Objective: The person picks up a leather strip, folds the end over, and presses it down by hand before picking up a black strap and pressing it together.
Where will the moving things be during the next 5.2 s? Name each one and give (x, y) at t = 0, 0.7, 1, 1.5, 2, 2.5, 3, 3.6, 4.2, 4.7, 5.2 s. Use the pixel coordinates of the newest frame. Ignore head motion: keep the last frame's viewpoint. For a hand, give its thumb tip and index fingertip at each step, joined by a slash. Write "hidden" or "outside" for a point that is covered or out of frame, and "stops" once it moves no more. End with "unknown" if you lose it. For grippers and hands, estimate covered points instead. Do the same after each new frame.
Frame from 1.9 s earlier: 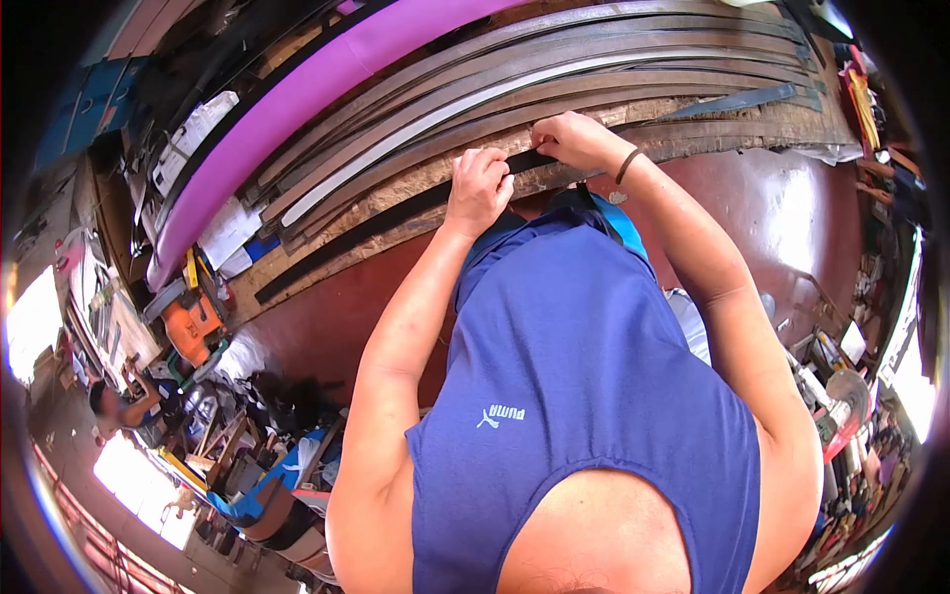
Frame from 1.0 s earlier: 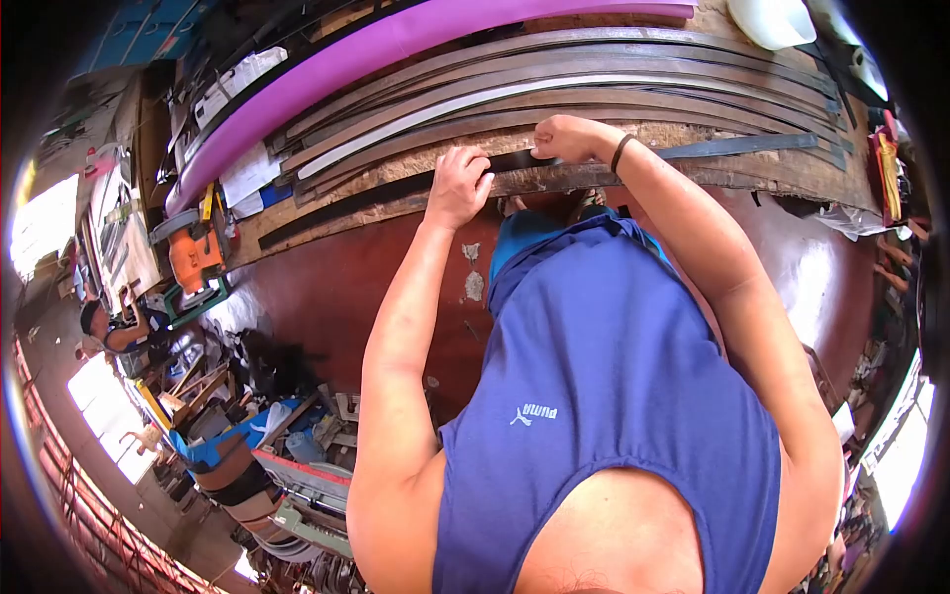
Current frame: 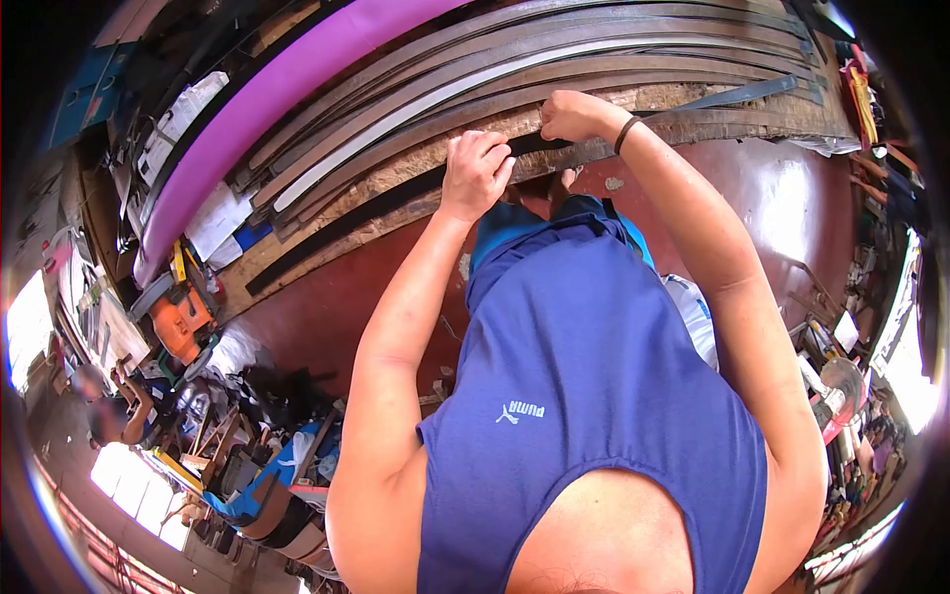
black leather strap: (522, 144) (525, 143) (538, 138) (553, 136) (569, 133) (572, 132) (567, 130) (553, 137) (584, 128) (606, 124) (617, 122)
left hand: (513, 161)/(508, 151) (519, 161)/(514, 150) (530, 155)/(525, 147) (533, 156)/(528, 146) (555, 147)/(551, 140) (563, 150)/(560, 135) (579, 177)/(548, 130) (379, 225)/(332, 210) (586, 147)/(582, 134) (587, 139)/(585, 129) (609, 138)/(608, 128)
right hand: (545, 135)/(553, 131) (545, 130)/(556, 129) (563, 139)/(555, 116) (612, 129)/(594, 114) (607, 127)/(591, 112) (609, 129)/(593, 115) (612, 126)/(593, 113) (611, 128)/(602, 112) (606, 125)/(597, 111) (686, 122)/(660, 98) (689, 121)/(659, 104)

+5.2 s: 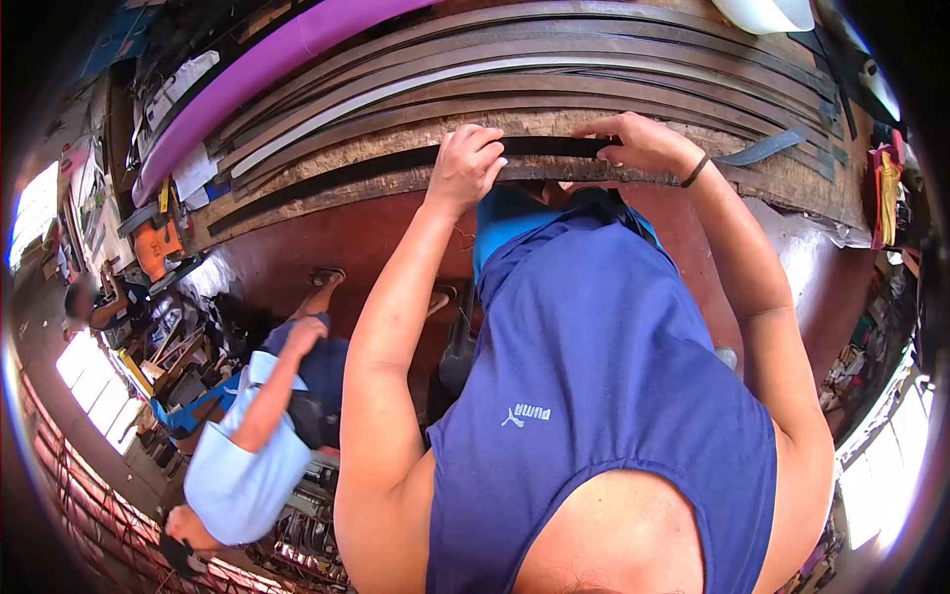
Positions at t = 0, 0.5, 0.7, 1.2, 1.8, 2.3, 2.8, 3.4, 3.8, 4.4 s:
black leather strap: (512, 146) (520, 148) (520, 147) (525, 146) (539, 145) (475, 151) (484, 151) (497, 150) (505, 149) (513, 147)
left hand: (503, 162)/(501, 151) (506, 160)/(507, 150) (506, 160)/(508, 148) (514, 160)/(516, 150) (531, 159)/(531, 148) (557, 159)/(556, 148) (560, 157)/(559, 148) (576, 159)/(576, 151) (583, 159)/(583, 150) (592, 159)/(592, 150)
right hand: (605, 155)/(572, 132) (604, 156)/(575, 134) (604, 156)/(577, 134) (604, 157)/(577, 135) (604, 156)/(577, 134) (602, 156)/(575, 135) (642, 154)/(624, 135) (641, 153)/(620, 138) (640, 153)/(620, 138) (642, 147)/(629, 139)

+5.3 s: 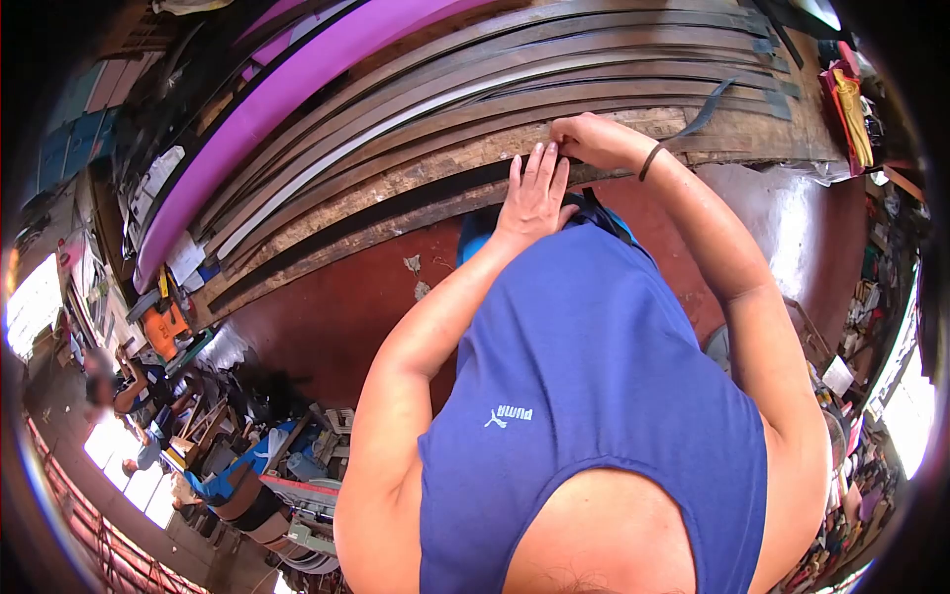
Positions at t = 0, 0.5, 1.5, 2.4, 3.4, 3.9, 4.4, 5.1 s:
black leather strap: (453, 184) (431, 192) (464, 185) (477, 177) (496, 170) (509, 166) (517, 164) (544, 158)
left hand: (571, 207)/(560, 159) (406, 241)/(371, 209) (541, 172)/(538, 164) (578, 165)/(576, 155) (592, 159)/(590, 150) (611, 156)/(612, 146) (618, 158)/(618, 147) (633, 153)/(634, 146)
right hand: (562, 150)/(558, 145) (562, 151)/(559, 145) (606, 159)/(590, 137) (614, 146)/(601, 136) (663, 140)/(650, 129) (664, 138)/(651, 130) (660, 139)/(649, 131) (716, 135)/(703, 118)

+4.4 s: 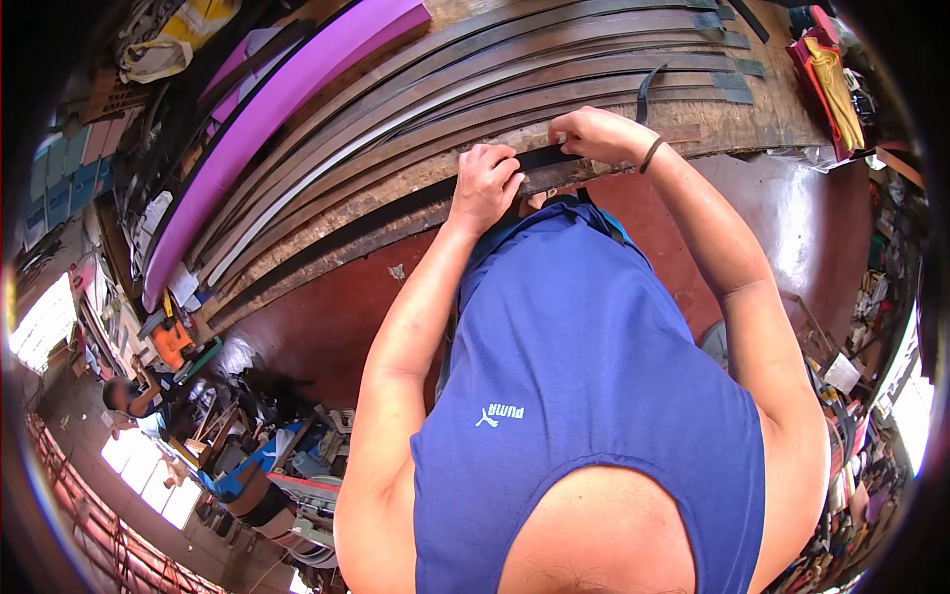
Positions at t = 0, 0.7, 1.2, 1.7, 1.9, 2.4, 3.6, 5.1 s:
black leather strap: (416, 200) (434, 194) (438, 192) (451, 186) (457, 184) (462, 181) (470, 179) (397, 204)
left hand: (520, 177)/(517, 168) (539, 170)/(536, 163) (540, 170)/(538, 162) (563, 164)/(560, 157) (567, 162)/(565, 155) (571, 161)/(571, 151) (595, 155)/(594, 147) (337, 237)/(293, 233)
right hand: (568, 150)/(557, 143) (630, 136)/(614, 119) (631, 141)/(617, 129) (631, 140)/(618, 130) (632, 139)/(618, 129) (631, 136)/(619, 127) (623, 134)/(623, 128) (620, 130)/(626, 127)

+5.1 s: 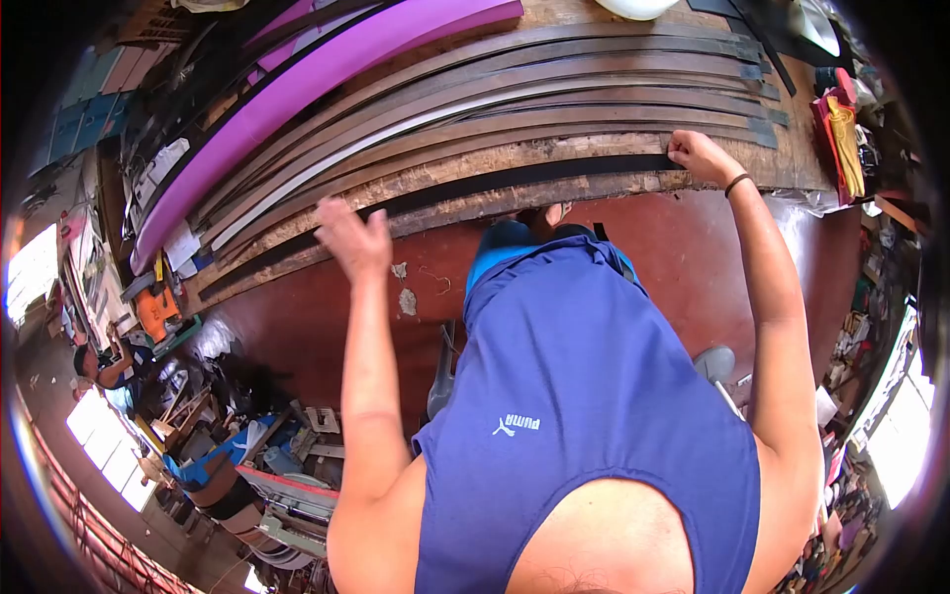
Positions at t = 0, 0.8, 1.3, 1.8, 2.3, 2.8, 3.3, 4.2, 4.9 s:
black leather strap: (445, 190) (512, 179) (556, 171) (571, 165) (571, 167) (574, 169) (579, 167) (586, 164) (601, 164)
left hand: (380, 212)/(332, 199) (627, 180)/(627, 170) (656, 174)/(658, 166) (665, 173)/(664, 165) (667, 171)/(666, 164) (676, 173)/(676, 165) (682, 171)/(684, 165) (691, 175)/(693, 166) (700, 173)/(704, 167)
right hand: (671, 155)/(676, 153) (671, 158)/(671, 155) (700, 171)/(694, 153) (712, 167)/(709, 155) (710, 162)/(706, 153) (709, 162)/(705, 153) (708, 162)/(706, 153) (707, 163)/(706, 154) (723, 159)/(723, 147)

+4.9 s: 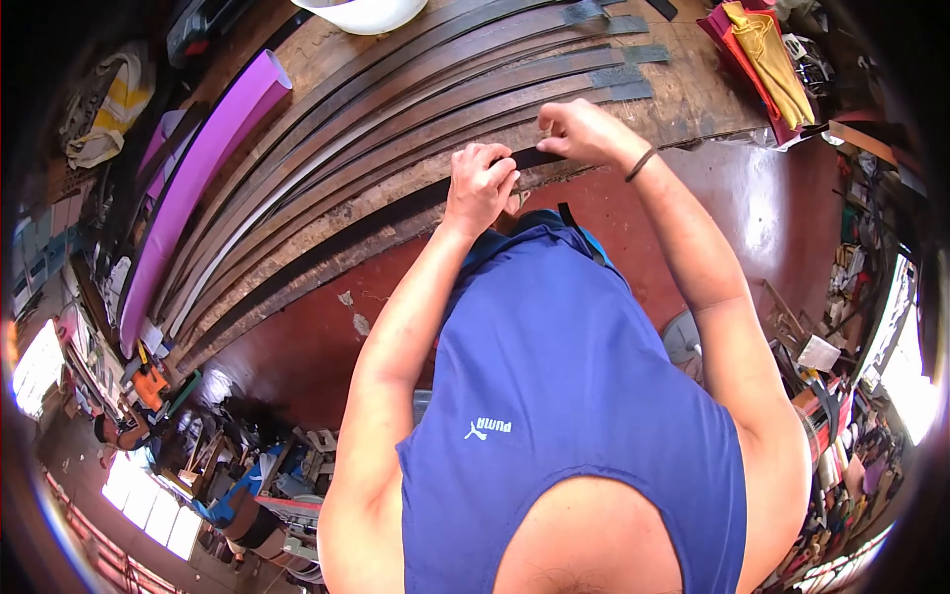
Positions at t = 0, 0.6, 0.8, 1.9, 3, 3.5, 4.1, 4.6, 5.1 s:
black leather strap: (374, 221) (385, 219) (386, 220) (388, 213) (394, 211) (396, 215) (405, 205) (395, 211) (398, 218)
left hand: (515, 174)/(513, 167) (525, 175)/(524, 166) (533, 172)/(532, 165) (526, 170)/(524, 163) (548, 164)/(547, 158) (549, 166)/(561, 153) (547, 165)/(558, 149) (550, 167)/(560, 149) (547, 186)/(557, 161)
right hand: (544, 146)/(547, 128) (561, 147)/(556, 135) (561, 146)/(558, 137) (561, 147)/(561, 137) (578, 140)/(577, 125) (580, 143)/(575, 132) (590, 169)/(588, 146) (575, 180)/(570, 146) (581, 168)/(577, 142)

